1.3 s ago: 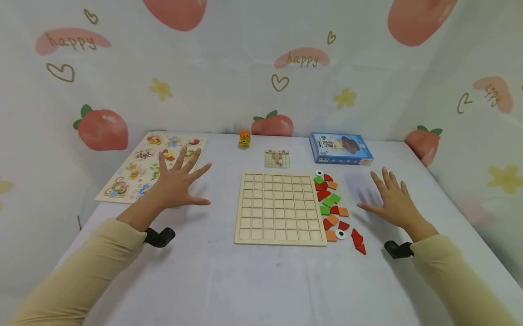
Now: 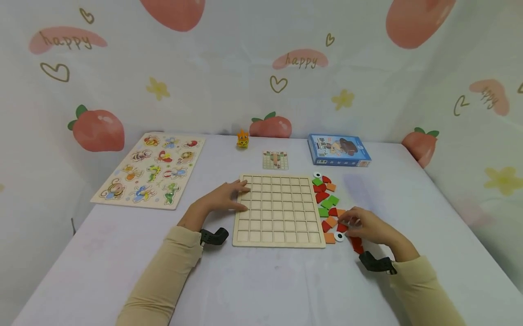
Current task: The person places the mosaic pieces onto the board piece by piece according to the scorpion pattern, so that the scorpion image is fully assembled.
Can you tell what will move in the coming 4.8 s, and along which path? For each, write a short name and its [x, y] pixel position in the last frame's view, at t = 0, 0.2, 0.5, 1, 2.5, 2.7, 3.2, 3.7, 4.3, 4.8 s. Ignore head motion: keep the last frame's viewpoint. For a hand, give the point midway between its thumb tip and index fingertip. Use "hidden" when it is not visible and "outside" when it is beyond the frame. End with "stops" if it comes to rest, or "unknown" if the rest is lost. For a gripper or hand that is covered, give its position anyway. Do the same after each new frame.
red quarter-circle mosaic piece: [342, 228] [342, 228] [343, 228] [345, 221] [298, 179] [295, 180] stops
right hand: [340, 231] [340, 231] [341, 231] [341, 228] [297, 176] [295, 177] [294, 179] [294, 179] [294, 181] [302, 181]

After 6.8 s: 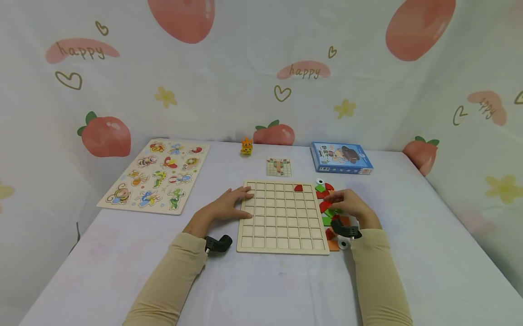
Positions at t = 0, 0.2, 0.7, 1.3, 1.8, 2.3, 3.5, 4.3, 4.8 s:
red quarter-circle mosaic piece: [327, 204] [328, 204] [325, 202] [325, 201] [323, 196] [311, 196] stops
right hand: [326, 205] [327, 205] [324, 205] [323, 204] [318, 201] [311, 194] [311, 192] [318, 190] [318, 189]

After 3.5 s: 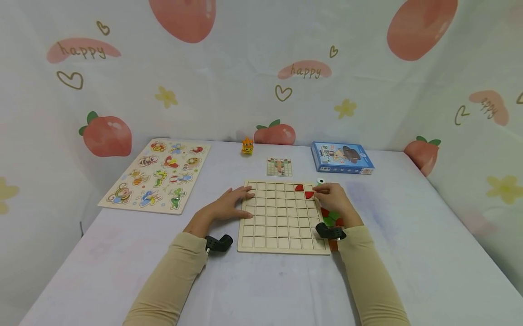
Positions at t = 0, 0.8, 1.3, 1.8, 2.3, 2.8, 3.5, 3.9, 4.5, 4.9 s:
green square mosaic piece: hidden [320, 188] [321, 189] [320, 191] [321, 193] [322, 193] [304, 194] stops
right hand: [312, 192] [319, 189] [319, 189] [319, 191] [321, 194] [321, 192] [304, 191] [301, 192] [301, 193] [307, 193]

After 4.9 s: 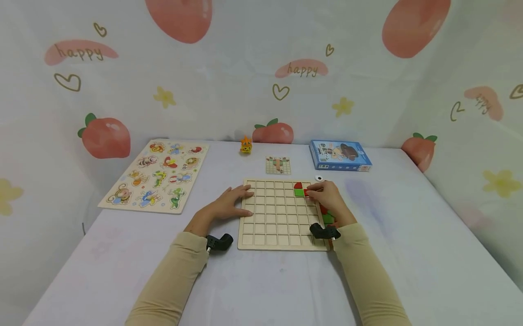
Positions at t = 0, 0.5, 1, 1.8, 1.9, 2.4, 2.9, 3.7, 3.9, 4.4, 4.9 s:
red quarter-circle mosaic piece: [324, 210] [324, 210] [324, 206] [324, 204] [323, 203] [316, 199] [302, 194] [291, 189] stops
right hand: [306, 191] [318, 200] [321, 209] [320, 208] [319, 207] [312, 198] [298, 194] [286, 186] [286, 188] [286, 191] [286, 193]

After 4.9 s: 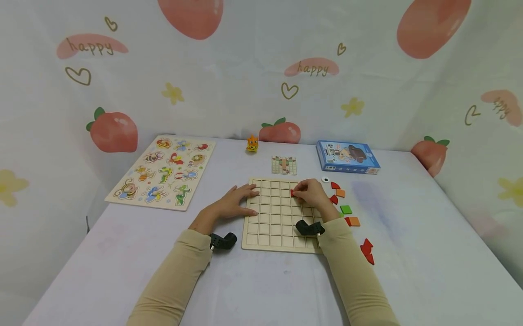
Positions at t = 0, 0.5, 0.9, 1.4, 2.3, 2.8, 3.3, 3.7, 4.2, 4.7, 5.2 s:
orange square mosaic piece: [341, 193] [341, 193] hidden hidden [339, 193] [338, 191] [334, 189] [328, 190] [315, 189] [300, 189] [290, 188]
right hand: [291, 194] [294, 193] [310, 187] [333, 187] [338, 195] [337, 190] [334, 188] [327, 188] [312, 187] [298, 186] [286, 186]

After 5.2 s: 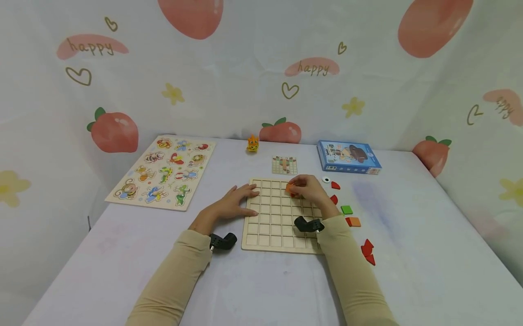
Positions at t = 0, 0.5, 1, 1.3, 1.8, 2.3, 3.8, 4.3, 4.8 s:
right hand: [287, 186] [283, 188] [282, 190] [283, 191] [287, 186] [305, 188] [324, 200] [324, 195] [319, 190]

